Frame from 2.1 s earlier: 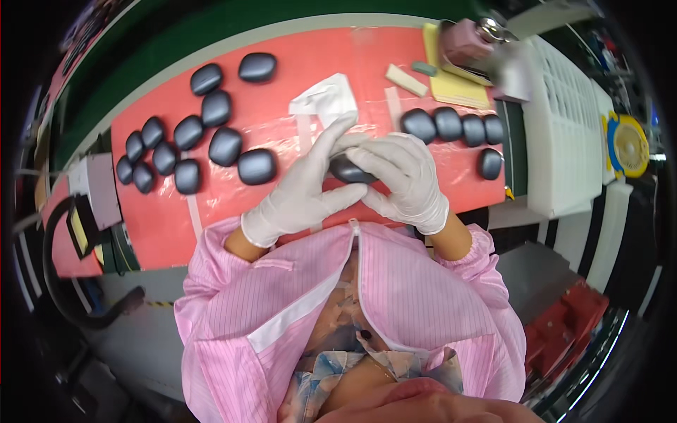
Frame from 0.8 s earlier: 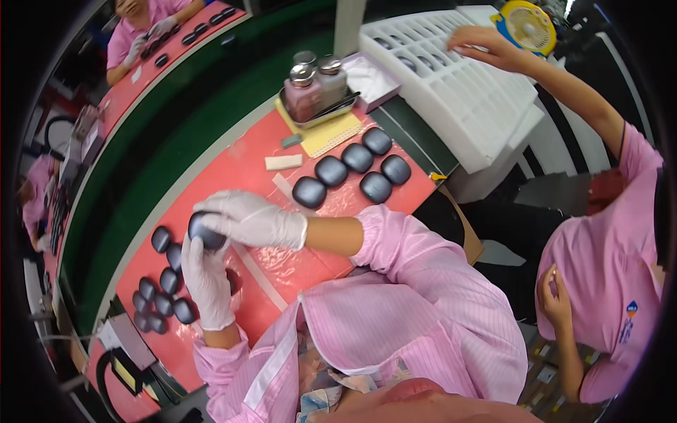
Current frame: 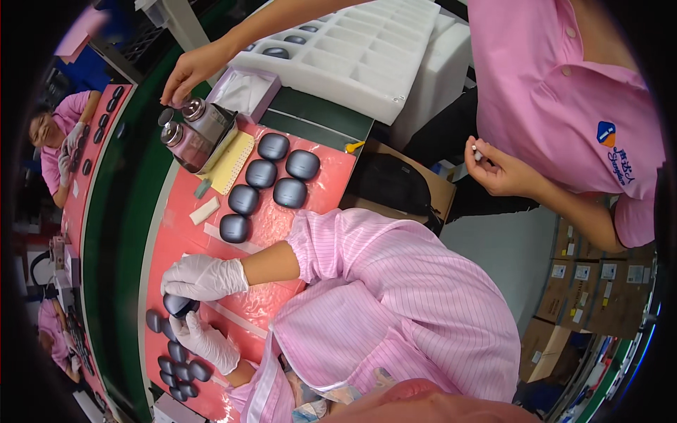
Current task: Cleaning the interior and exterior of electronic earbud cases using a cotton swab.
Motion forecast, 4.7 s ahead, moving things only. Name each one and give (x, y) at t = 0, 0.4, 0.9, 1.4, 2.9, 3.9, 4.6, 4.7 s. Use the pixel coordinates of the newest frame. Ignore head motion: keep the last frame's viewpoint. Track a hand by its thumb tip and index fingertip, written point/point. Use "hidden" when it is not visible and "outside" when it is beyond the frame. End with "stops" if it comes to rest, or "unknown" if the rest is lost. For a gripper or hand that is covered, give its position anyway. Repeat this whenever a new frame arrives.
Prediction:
dark gray earbud case: (180, 302) (177, 300) (174, 304) (179, 296) (220, 317) outside (220, 398) (207, 381)
white cleaning cloth: (188, 282) (188, 282) (188, 282) (188, 282) (188, 282) (195, 278) (181, 113) (169, 127)
left hand: (183, 313)/(175, 301) (179, 311)/(173, 296) (184, 307)/(180, 296) (186, 299)/(187, 294) (210, 326)/(209, 296) outside (204, 415)/(207, 377) (184, 393)/(190, 354)
right hand: (177, 302)/(170, 297) (174, 304)/(168, 296) (171, 300)/(172, 298) (175, 298)/(174, 292) (191, 305)/(197, 306) (197, 281)/(184, 275) (180, 119)/(182, 116) (175, 128)/(177, 125)

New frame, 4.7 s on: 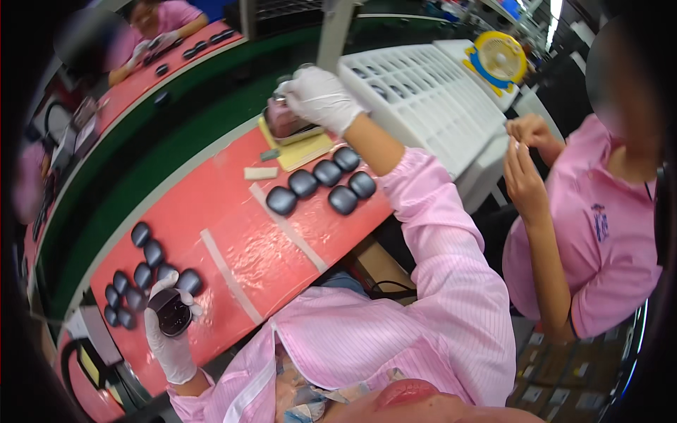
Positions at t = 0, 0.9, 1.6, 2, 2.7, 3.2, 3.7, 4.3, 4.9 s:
dark gray earbud case: (170, 312) (188, 234) (185, 236) (194, 234) (187, 239) (177, 239) (186, 239) (184, 234) (195, 237)
white cleaning cloth: (288, 89) (195, 222) (204, 202) (199, 230) (200, 222) (210, 203) (212, 202) (234, 235) (234, 235)
beige eraser stick: (261, 173) (261, 173) (261, 173) (261, 173) (261, 173) hidden hidden (257, 174) (194, 229)
left hand: (141, 306)/(171, 277) (157, 217)/(185, 209) (158, 221)/(189, 211) (165, 221)/(194, 212) (157, 224)/(191, 213) (146, 228)/(184, 208) (155, 225)/(192, 210) (154, 222)/(187, 209) (169, 221)/(195, 220)
right hand: (293, 94)/(292, 93) (217, 217)/(195, 220) (220, 209)/(208, 207) (216, 225)/(200, 229) (220, 216)/(201, 219) (226, 207)/(212, 206) (228, 207)/(209, 210) (255, 170)/(263, 162) (205, 231)/(201, 228)

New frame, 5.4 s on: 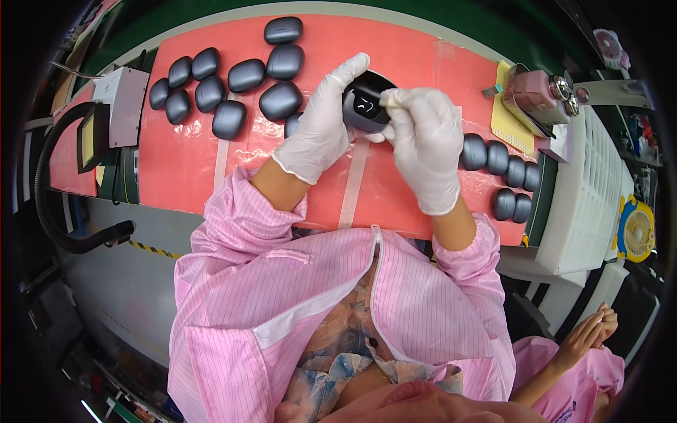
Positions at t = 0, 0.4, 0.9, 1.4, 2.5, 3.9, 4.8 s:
dark gray earbud case: (368, 103) (369, 97) (190, 213) (167, 224) (375, 101) (362, 103) (363, 97)
white cleaning cloth: (413, 139) (413, 139) (391, 139) (382, 136) (472, 99) (427, 100) (375, 142)
beige eraser stick: (386, 99) (449, 87) (462, 106) stops
left hand: (357, 54)/(386, 85) (350, 45)/(407, 83) (173, 211)/(189, 203) (149, 228)/(160, 202) (354, 57)/(407, 75) (334, 83)/(390, 70) (339, 68)/(380, 61)
right hand: (385, 115)/(386, 106) (449, 90)/(457, 75) (414, 144)/(400, 131) (403, 142)/(391, 129) (466, 115)/(466, 92) (437, 114)/(425, 102) (393, 134)/(376, 121)

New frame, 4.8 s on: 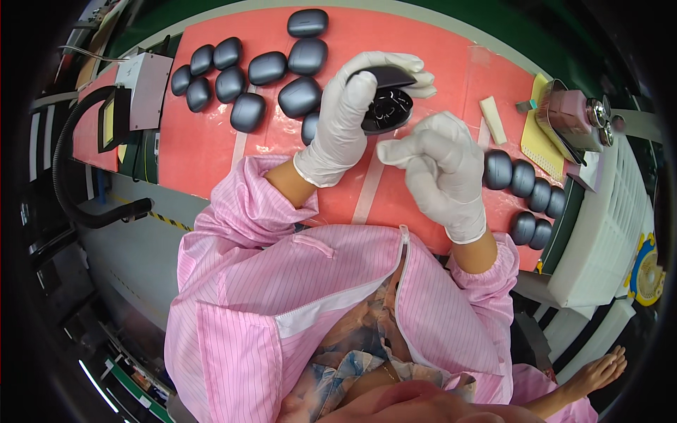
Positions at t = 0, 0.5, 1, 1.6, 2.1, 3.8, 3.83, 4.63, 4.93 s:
dark gray earbud case: (384, 100) (360, 86) (351, 91) (362, 89) (336, 74) (273, 145) (292, 141) (379, 96) (379, 103)
white cleaning cloth: (390, 152) (377, 101) (365, 106) (382, 112) (423, 95) (335, 131) (313, 156) (445, 95) (386, 128)
left hand: (356, 69)/(408, 61) (335, 59)/(375, 50) (331, 62)/(366, 52) (384, 117)/(362, 45) (356, 89)/(352, 33) (218, 107)/(295, 95) (242, 98)/(313, 96) (359, 43)/(410, 75) (361, 47)/(417, 87)
right hand: (415, 141)/(397, 127) (379, 124)/(373, 103) (367, 131)/(363, 121) (373, 124)/(364, 134) (422, 115)/(418, 100) (381, 150)/(355, 138) (367, 159)/(334, 152) (448, 113)/(440, 96) (416, 132)/(393, 124)

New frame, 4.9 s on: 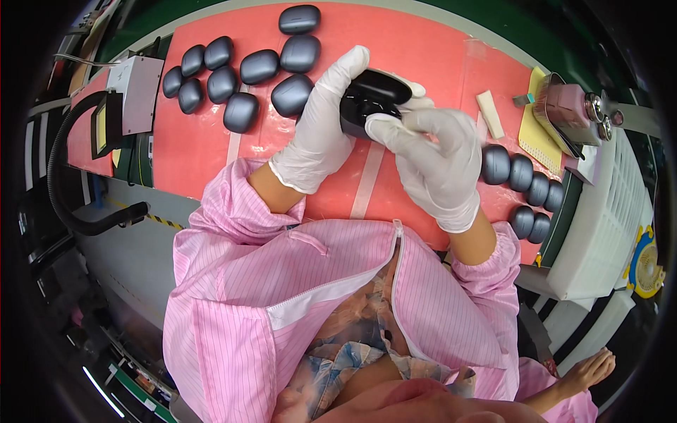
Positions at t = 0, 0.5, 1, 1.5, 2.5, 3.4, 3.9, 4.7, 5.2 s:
dark gray earbud case: (372, 104) (375, 119) (376, 118) (377, 109) (358, 82) (362, 126) (386, 118) (384, 114) (370, 91)
white cleaning cloth: (381, 128) (458, 117) (425, 125) (423, 119) (414, 97) (474, 117) (400, 101) (393, 104) (436, 88)
left hand: (353, 46)/(411, 86) (352, 98)/(416, 87) (355, 94)/(417, 87) (350, 94)/(412, 75) (314, 41)/(377, 52) (305, 52)/(427, 112) (378, 65)/(416, 114) (371, 67)/(409, 104) (333, 51)/(401, 81)
right hand: (411, 131)/(388, 124) (464, 132)/(457, 121) (432, 142)/(421, 126) (425, 140)/(417, 120) (424, 113)/(414, 100) (470, 130)/(469, 121) (411, 118)/(402, 98) (416, 116)/(409, 104) (447, 101)/(438, 84)

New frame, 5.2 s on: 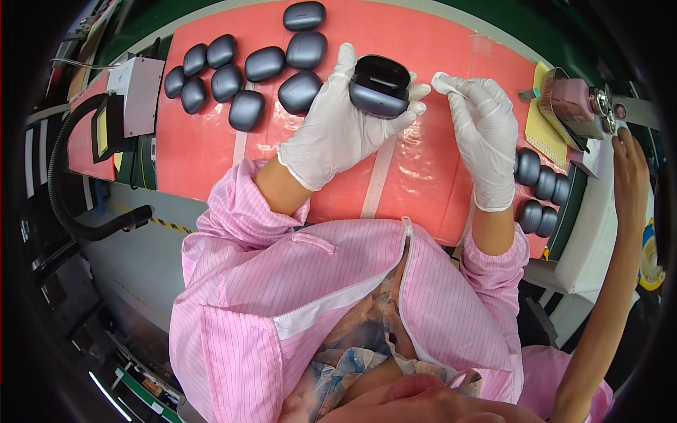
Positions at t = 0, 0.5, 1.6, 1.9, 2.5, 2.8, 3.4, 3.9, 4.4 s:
dark gray earbud case: (379, 87) (370, 105) (355, 112) (345, 114) (357, 76) (380, 83) (363, 91) (364, 93) (380, 107)
white cleaning cloth: (444, 84) (460, 98) (371, 191) (427, 136) (438, 98) (362, 107) (398, 75) (437, 102) (437, 102)
left hand: (341, 46)/(409, 77) (337, 63)/(414, 65) (254, 142)/(397, 65) (231, 138)/(397, 64) (322, 43)/(382, 45) (364, 61)/(409, 51) (341, 65)/(395, 63) (344, 59)/(401, 64) (365, 72)/(411, 86)
right hand: (456, 96)/(446, 79) (465, 110)/(461, 95) (392, 187)/(382, 184) (434, 139)/(426, 138) (442, 107)/(431, 91) (404, 117)/(394, 96) (412, 97)/(399, 76) (394, 126)/(431, 50) (385, 135)/(423, 51)

